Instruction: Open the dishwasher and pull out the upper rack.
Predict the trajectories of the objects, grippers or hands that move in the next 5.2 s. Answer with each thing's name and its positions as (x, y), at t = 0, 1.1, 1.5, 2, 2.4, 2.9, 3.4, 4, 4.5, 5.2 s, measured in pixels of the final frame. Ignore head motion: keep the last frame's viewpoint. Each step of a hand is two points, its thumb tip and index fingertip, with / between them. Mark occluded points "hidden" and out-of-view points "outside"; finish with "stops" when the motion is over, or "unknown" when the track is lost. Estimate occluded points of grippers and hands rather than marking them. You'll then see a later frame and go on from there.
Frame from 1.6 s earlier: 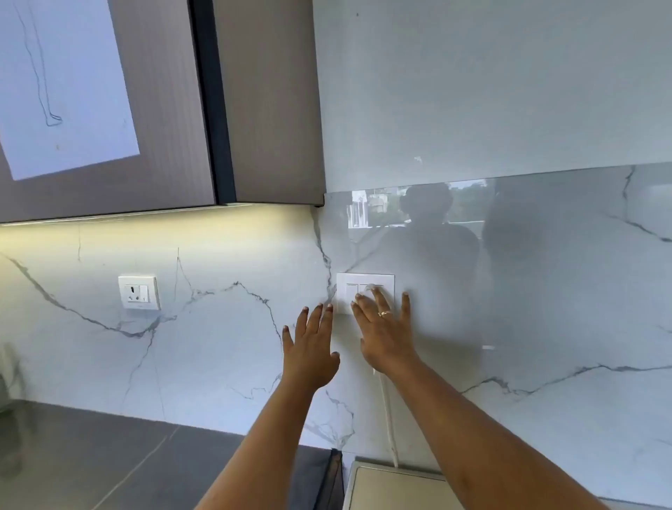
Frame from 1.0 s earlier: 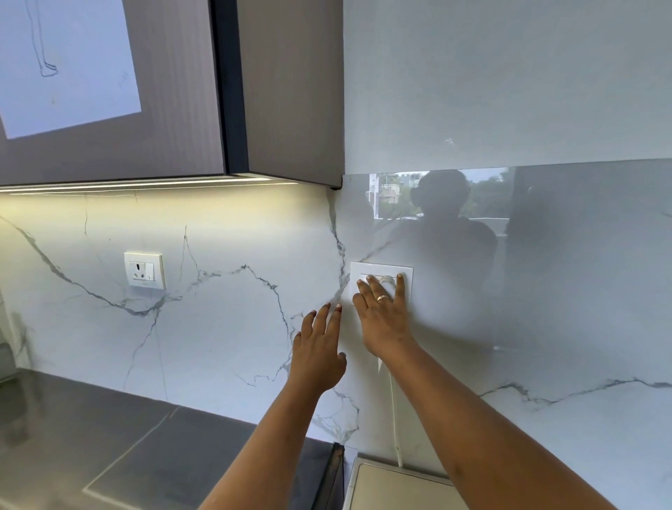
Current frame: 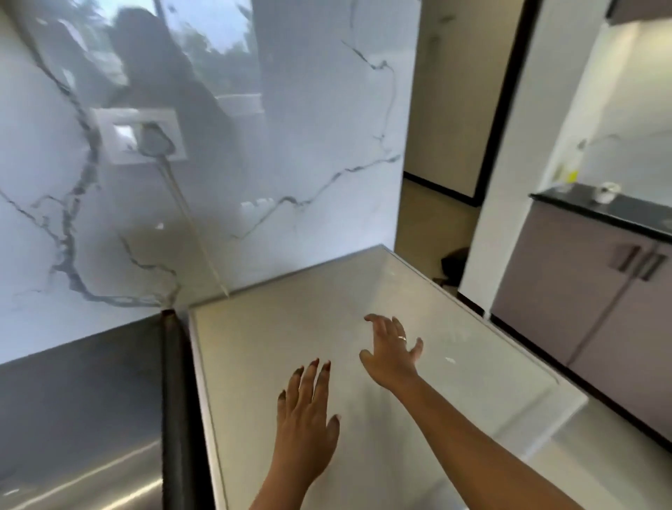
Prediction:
left hand: (338, 404)/(320, 353) outside/(385, 500) outside/(386, 500) outside/(386, 500) outside/(390, 503) outside outside outside outside outside
right hand: (365, 350)/(364, 314) outside/(432, 503) (457, 508)/(446, 508) (457, 506)/outside outside outside outside outside outside outside

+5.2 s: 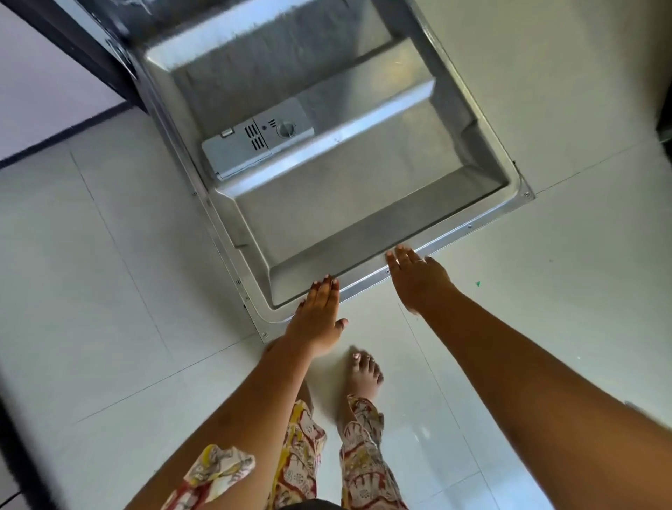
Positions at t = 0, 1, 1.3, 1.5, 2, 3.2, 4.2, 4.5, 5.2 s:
left hand: (345, 317)/(333, 276) (340, 305)/(326, 276) (291, 266)/(268, 245) (218, 205)/(197, 186) outside outside outside outside outside
right hand: (407, 276)/(392, 242) (382, 288)/(366, 253) (333, 274)/(319, 228) (273, 229)/(263, 169) outside outside outside outside outside

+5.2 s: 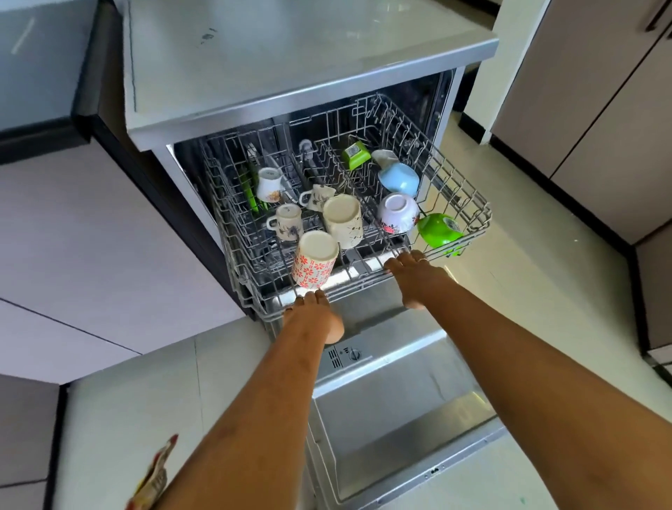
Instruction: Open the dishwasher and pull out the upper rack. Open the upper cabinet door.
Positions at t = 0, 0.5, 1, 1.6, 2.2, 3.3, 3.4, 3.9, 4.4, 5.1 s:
grey wire upper dish rack: (341, 208) (362, 233) (381, 255) (409, 287) outside stops
left hand: (319, 325)/(315, 285) (342, 361)/(329, 320) (358, 403)/(342, 355) (378, 458)/(361, 399) (384, 474)/(362, 401) unknown
right hand: (414, 299)/(389, 263) (437, 330)/(407, 291) (457, 367)/(425, 321) (482, 412)/(446, 361) (492, 420)/(449, 363) unknown

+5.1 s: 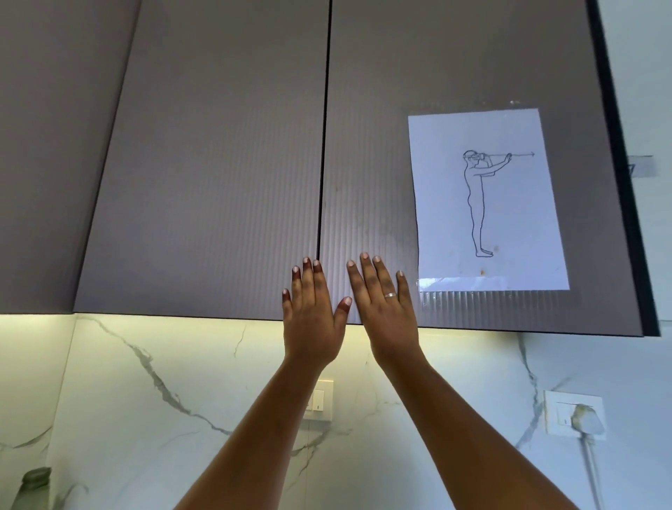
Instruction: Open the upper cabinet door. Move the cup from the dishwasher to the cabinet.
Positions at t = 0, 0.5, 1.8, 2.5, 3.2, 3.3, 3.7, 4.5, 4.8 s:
brown cabinet door with paper drawing: (467, 147) (467, 134) outside outside outside outside outside stops
left hand: (352, 292)/(318, 268) (347, 282)/(316, 244) unknown
right hand: (354, 314)/(358, 263) (379, 329)/(365, 257) unknown

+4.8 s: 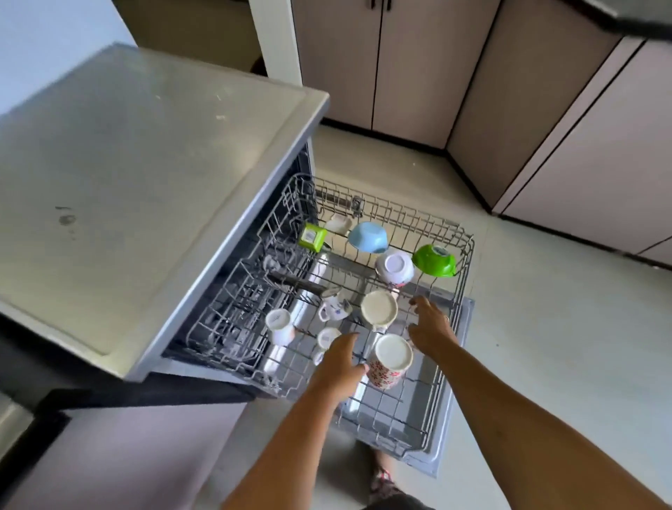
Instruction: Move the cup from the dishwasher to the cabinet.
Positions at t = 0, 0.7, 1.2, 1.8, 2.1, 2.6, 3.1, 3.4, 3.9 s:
red floral mug: (388, 361) (393, 360) (366, 362) outside hidden hidden hidden hidden hidden
cream mug with black pattern: (379, 310) (374, 311) (384, 305) (254, 423) outside hidden hidden hidden hidden
left hand: (365, 364)/(357, 332) (402, 374)/(387, 329) (382, 375)/(347, 335) outside unknown
right hand: (416, 330)/(411, 303) (389, 332)/(364, 293) (378, 326)/(389, 283) (265, 430)/(290, 389) unknown

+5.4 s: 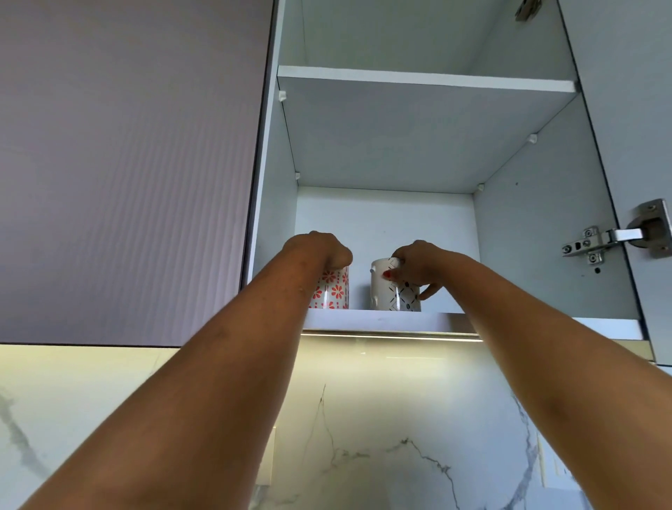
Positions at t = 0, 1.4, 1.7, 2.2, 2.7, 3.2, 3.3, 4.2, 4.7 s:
red floral mug: (330, 286) (316, 287) (318, 286) (321, 286) (324, 288) (322, 289) (322, 289) (317, 289) (313, 290)
cream mug with black pattern: (394, 285) (371, 288) (370, 287) (370, 287) (369, 287) (369, 288) (369, 288) hidden hidden
left hand: (342, 261)/(329, 263) (309, 288)/(306, 275) (321, 287)/(326, 251) (313, 281)/(322, 261) (306, 292)/(330, 266) (307, 291)/(326, 270) (309, 293)/(323, 274) unknown
right hand: (383, 274)/(393, 272) (394, 294)/(374, 257) (395, 284)/(376, 256) (390, 291)/(368, 257) (395, 289)/(375, 261) (399, 290)/(369, 258) (396, 290)/(369, 258) unknown

